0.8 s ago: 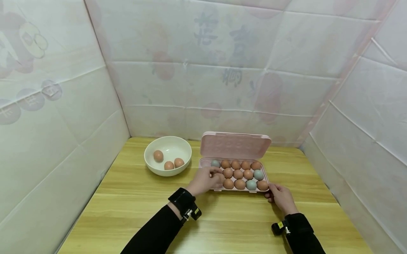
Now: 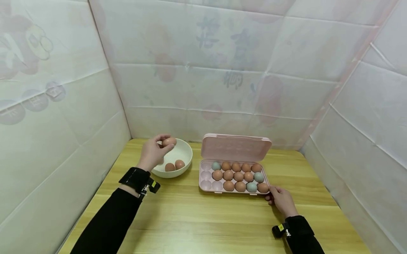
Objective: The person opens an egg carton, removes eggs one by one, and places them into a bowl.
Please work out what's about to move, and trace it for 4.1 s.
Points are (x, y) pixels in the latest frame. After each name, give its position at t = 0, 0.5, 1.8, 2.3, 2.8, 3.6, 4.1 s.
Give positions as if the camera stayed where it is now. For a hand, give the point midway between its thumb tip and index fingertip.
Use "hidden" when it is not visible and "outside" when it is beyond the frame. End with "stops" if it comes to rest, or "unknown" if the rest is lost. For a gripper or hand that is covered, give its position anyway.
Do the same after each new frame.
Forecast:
brown egg: (169, 143) (162, 157) (162, 165) (163, 166) hidden hidden (160, 166)
left hand: (168, 141) (158, 155) (157, 166) (157, 165) unknown

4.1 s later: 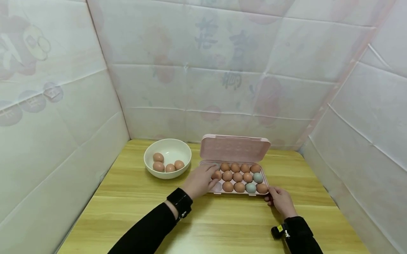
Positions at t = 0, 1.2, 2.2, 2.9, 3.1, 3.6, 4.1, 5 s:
brown egg: (218, 175) (218, 175) (163, 153) (168, 158) (169, 159) (170, 160) (171, 160) hidden
left hand: (216, 175) (216, 179) (161, 153) (165, 157) (166, 158) (166, 160) (166, 160) (174, 155)

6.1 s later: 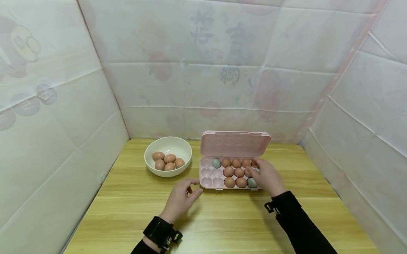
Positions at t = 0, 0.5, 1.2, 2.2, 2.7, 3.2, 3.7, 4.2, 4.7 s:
pale blue egg: (216, 163) (216, 163) (214, 163) (230, 170) (219, 185) (212, 195) (194, 180) (157, 156) (155, 157)
left hand: (197, 189) (197, 192) (195, 191) (193, 185) (209, 191) (212, 199) (192, 182) (153, 155) (151, 158)
right hand: (247, 164) (217, 162) (211, 165) (229, 169) (223, 186) (214, 196) (213, 196) (217, 196) (219, 195)

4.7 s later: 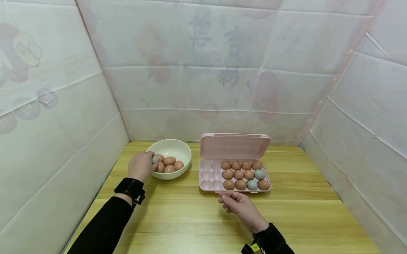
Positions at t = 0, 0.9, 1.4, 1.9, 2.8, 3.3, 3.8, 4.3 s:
left hand: (150, 161) (151, 168) (152, 169) (158, 161) (200, 200) (202, 206) stops
right hand: (218, 198) (220, 199) (220, 199) (226, 192) (226, 183) stops

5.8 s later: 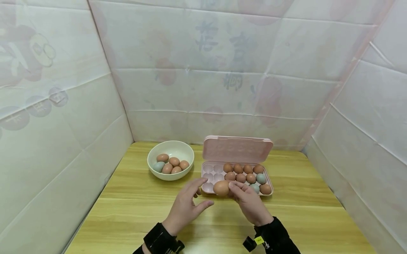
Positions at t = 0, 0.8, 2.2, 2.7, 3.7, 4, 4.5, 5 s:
brown egg: (222, 188) (215, 197) (163, 164) (164, 165) (163, 169) stops
left hand: (208, 193) (215, 201) (161, 164) (162, 164) (162, 170) (165, 171) (167, 165) (196, 189)
right hand: (225, 187) (216, 196) (223, 196) (224, 197) (230, 189) (232, 187) (236, 184) (235, 182)

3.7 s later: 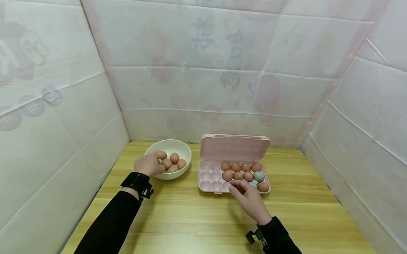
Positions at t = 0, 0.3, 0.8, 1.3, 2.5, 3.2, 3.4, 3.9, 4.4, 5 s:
brown egg: (228, 175) (228, 175) (228, 175) (228, 175) (227, 176) (229, 172) (229, 173) (222, 179) (216, 186) (215, 192)
left hand: (159, 169) (162, 170) (164, 164) (193, 188) (203, 208) (198, 196) (197, 189) (202, 184) (209, 188) (214, 194)
right hand: (227, 188) (230, 186) (233, 183) (233, 180) (223, 176) (227, 173) (229, 173) (224, 179) (217, 184) (214, 189)

